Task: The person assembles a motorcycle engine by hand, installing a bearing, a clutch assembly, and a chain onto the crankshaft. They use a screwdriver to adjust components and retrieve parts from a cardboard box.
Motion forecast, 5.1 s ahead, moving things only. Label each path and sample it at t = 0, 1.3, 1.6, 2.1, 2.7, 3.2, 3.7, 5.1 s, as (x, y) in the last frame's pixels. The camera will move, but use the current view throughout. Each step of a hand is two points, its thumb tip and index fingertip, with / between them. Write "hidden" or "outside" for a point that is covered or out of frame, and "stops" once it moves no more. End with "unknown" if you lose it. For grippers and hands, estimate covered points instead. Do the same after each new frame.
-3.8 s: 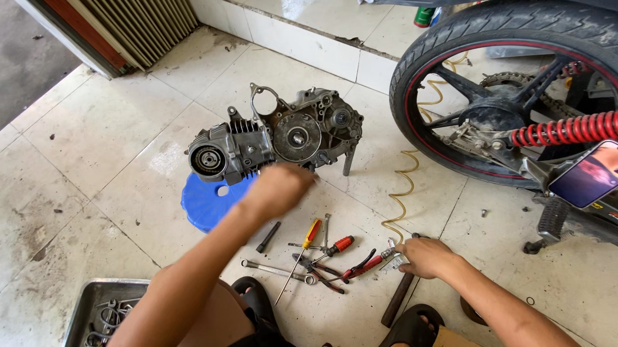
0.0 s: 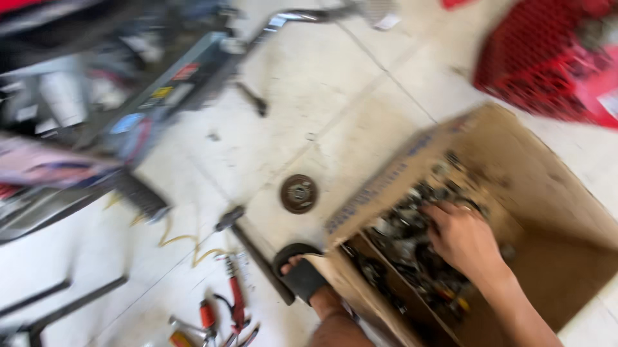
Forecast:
left hand: outside/(146, 340) outside outside outside outside outside outside outside
right hand: (432, 235)/(427, 217) outside outside outside outside outside outside outside

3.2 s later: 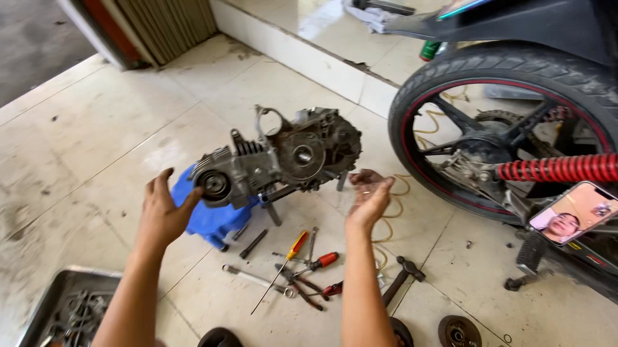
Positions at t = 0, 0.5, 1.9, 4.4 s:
motorcycle engine: (280, 160) (290, 156) (287, 157) (297, 167)
left hand: (205, 195)/(175, 175) (213, 184)/(191, 169) (215, 174)/(212, 179) (234, 205)/(241, 203)
right hand: (395, 184)/(367, 176) (392, 175)/(355, 164) (348, 195)/(356, 183) unknown

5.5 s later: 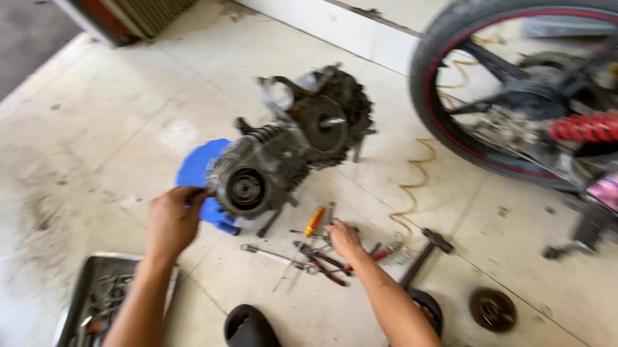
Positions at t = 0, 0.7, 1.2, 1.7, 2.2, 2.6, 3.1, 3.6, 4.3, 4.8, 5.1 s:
motorcycle engine: (292, 147) (295, 134) (295, 134) (295, 134) (295, 134) (295, 134) (288, 141) (295, 137) stops
small silver wrench: (330, 214) (337, 237) (350, 241) (230, 226) (230, 217) (238, 215) hidden hidden hidden (241, 214) (248, 214)
left hand: (204, 199)/(205, 195) (219, 215)/(219, 223) (220, 216)/(219, 221) (222, 221)/(223, 208) (226, 211)/(225, 204) (228, 209)/(225, 201) (231, 186)/(208, 187) (251, 181)/(216, 178) (245, 175)/(211, 176) (230, 212)/(224, 208) (234, 215)/(230, 208)
right hand: (330, 237)/(322, 230) (342, 253)/(349, 255) (353, 262)/(354, 252) (235, 240)/(224, 239) (232, 231)/(233, 232) (231, 236)/(240, 234) (218, 240)/(236, 247) (215, 240)/(231, 246) (209, 229)/(231, 243) (243, 229)/(257, 253) (252, 226)/(271, 250)

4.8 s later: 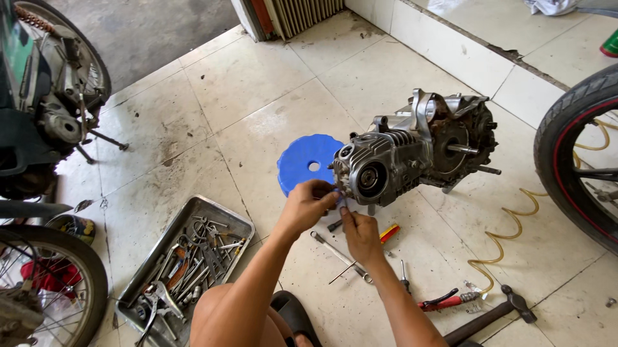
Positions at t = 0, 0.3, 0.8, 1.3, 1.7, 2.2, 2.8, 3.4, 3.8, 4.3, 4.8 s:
motorcycle engine: (415, 147) (415, 147) (364, 172) (399, 164) (420, 151) (433, 142) (433, 142) (433, 142) (430, 146) (427, 145) (440, 141)
small silver wrench: (342, 202) (346, 205) hidden hidden hidden (355, 203) hidden hidden hidden hidden hidden
left hand: (340, 196)/(332, 191) (341, 200)/(337, 194) (342, 201)/(337, 186) (369, 182)/(346, 182) (376, 174)/(340, 167) (336, 163)/(331, 162) (344, 172)/(343, 165) (363, 183)/(344, 168) (368, 182)/(329, 164) (363, 190)/(322, 168) (338, 186)/(314, 169)
right hand: (342, 215)/(345, 241) (349, 215)/(359, 243) (360, 209)/(370, 239) (365, 233)/(370, 233) (352, 231)/(357, 242) (356, 217)/(365, 238) (357, 172)/(367, 156) (368, 129)/(367, 157) (391, 145)/(376, 175) (405, 186)/(387, 215) (378, 110)/(366, 141)

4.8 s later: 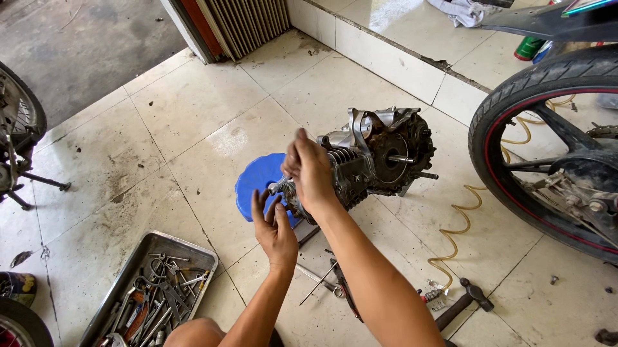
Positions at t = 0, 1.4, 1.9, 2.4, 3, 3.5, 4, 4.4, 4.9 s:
motorcycle engine: (362, 160) (355, 164) (348, 171) (348, 172) (348, 172) (349, 171) (350, 161) (351, 164) (349, 167)
left hand: (281, 210)/(257, 195) (303, 205)/(278, 197) (315, 210)/(269, 196) (274, 221)/(276, 217) (279, 220)/(278, 208) (285, 202)/(270, 194) (312, 189)/(281, 186) stops
right hand: (302, 136)/(296, 166) (287, 135)/(282, 163) (285, 136)/(279, 163) (291, 257)/(274, 253) (293, 254)/(293, 239) (275, 247)/(291, 257) (284, 249)/(299, 262) (276, 243)/(289, 257) (274, 238)/(285, 255)

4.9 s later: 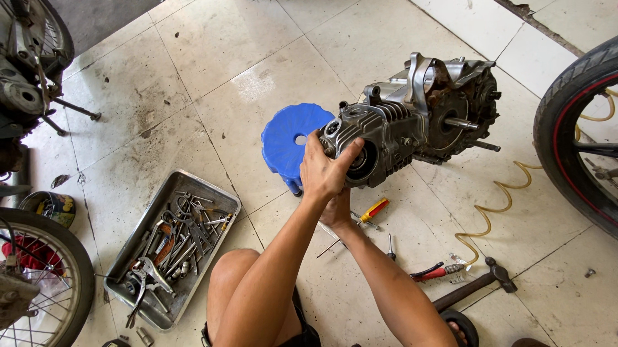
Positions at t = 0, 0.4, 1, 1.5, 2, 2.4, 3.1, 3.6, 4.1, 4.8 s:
small silver wrench: hidden hidden (336, 186) (340, 183) (336, 194) (335, 180) (333, 143) (330, 132) (334, 140) (339, 152)
left hand: (360, 144)/(325, 137) (355, 144)/(321, 137) (333, 176)/(327, 176) (346, 145)/(308, 125) (360, 138)/(327, 118) (359, 139)/(325, 118) (320, 143)/(322, 138) (327, 150)/(323, 135) (357, 158)/(315, 138) (359, 160)/(316, 138)
right hand: (308, 189)/(319, 207) (309, 181)/(317, 203) (334, 196)/(341, 224) (324, 205)/(349, 221) (325, 200)/(336, 215) (322, 195)/(333, 211) (341, 157)/(344, 152) (333, 141)/(352, 120) (362, 152)/(364, 158) (359, 166)/(359, 166)

